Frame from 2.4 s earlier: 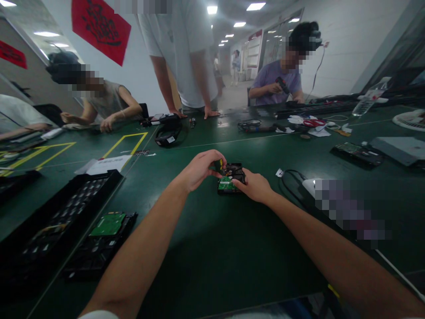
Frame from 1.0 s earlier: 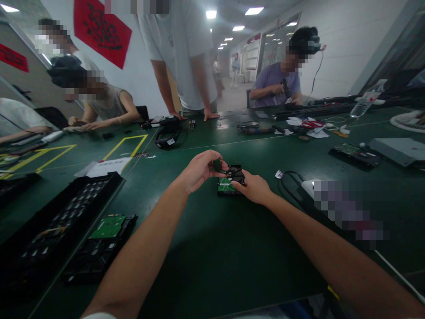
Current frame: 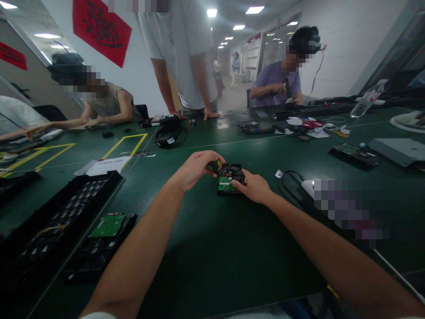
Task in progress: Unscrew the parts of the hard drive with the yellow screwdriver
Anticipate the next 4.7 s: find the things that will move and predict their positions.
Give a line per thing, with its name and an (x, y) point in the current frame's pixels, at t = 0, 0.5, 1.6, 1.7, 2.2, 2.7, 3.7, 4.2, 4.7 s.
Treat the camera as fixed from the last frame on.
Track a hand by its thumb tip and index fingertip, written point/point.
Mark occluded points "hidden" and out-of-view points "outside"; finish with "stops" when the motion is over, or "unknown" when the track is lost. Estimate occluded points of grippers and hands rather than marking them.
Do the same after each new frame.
left hand: (218, 157)/(224, 162) (217, 155)/(222, 160) (220, 157)/(224, 162) (218, 156)/(224, 162) (217, 154)/(222, 158) (220, 152)/(223, 155) (218, 152)/(222, 157) (226, 153)/(223, 158) (222, 152)/(224, 150)

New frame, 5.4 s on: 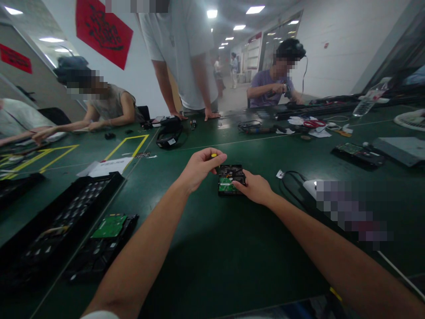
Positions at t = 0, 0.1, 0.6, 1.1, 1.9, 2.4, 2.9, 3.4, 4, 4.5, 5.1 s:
left hand: (226, 156)/(224, 158) (227, 156)/(223, 160) (226, 156)/(222, 155) (224, 155)/(229, 155) (225, 150)/(222, 159) (222, 150)/(222, 154) (224, 152)/(226, 157) (219, 146)/(224, 154) (222, 149)/(222, 158) stops

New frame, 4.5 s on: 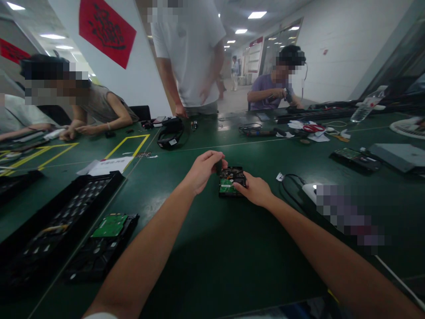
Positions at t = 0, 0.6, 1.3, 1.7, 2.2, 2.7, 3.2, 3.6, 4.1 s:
left hand: (225, 154)/(225, 158) (228, 152)/(227, 162) (230, 155)/(229, 163) (229, 155)/(227, 163) (223, 153)/(227, 161) (229, 155)/(228, 168) (224, 151)/(221, 159) (227, 154)/(225, 161) (220, 153)/(223, 156)

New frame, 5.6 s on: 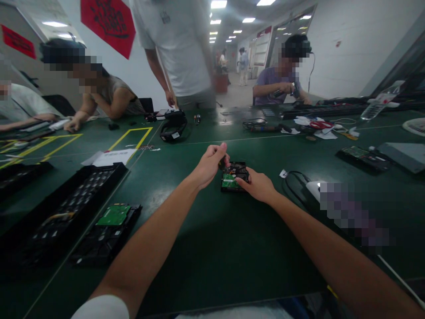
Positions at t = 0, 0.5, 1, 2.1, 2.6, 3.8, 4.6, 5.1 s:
left hand: (227, 144)/(224, 153) (228, 146)/(230, 152) (224, 142)/(226, 153) (223, 142)/(226, 152) (228, 146)/(227, 154) (232, 149)/(232, 157) (221, 144)/(229, 158) (227, 144)/(227, 155)

